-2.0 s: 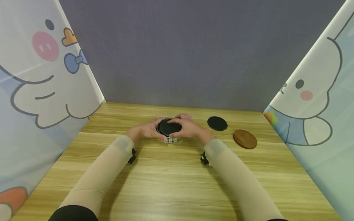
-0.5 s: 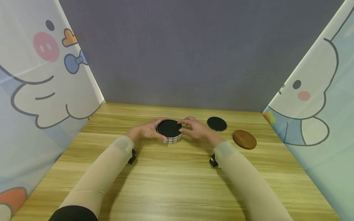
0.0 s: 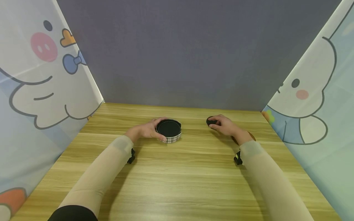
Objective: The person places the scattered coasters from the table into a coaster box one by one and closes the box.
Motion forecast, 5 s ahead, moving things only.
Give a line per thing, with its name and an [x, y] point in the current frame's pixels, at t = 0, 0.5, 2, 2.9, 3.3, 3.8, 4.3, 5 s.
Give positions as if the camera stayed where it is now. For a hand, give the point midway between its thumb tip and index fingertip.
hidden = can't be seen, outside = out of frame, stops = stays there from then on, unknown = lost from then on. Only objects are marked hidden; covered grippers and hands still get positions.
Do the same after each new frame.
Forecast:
black round coaster: [215, 123] [215, 123] [210, 131] [206, 132] [199, 129] [189, 127] [178, 127] [168, 127]
right hand: [210, 123] [214, 122] [209, 130] [205, 134] [197, 132] [187, 131] [175, 130] [166, 130]

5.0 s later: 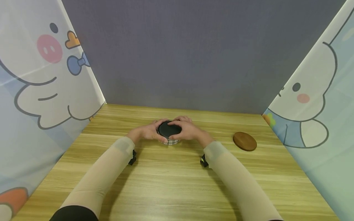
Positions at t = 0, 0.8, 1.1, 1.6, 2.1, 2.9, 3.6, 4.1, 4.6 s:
brown round coaster: [244, 141] [244, 141] [244, 141] [244, 141] [244, 141] [244, 142] [242, 142] [234, 140] [220, 136]
right hand: [167, 132] [167, 132] [167, 132] [183, 130] [225, 135] [243, 142] [241, 145] [234, 142] [220, 138]

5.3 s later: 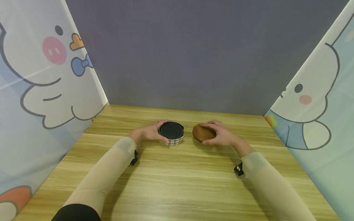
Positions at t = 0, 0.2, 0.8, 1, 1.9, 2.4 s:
brown round coaster: [204, 133] [199, 131] [180, 129] [175, 129] [172, 129] [171, 129]
right hand: [202, 135] [196, 133] [177, 131] [172, 131] [168, 132] [169, 132]

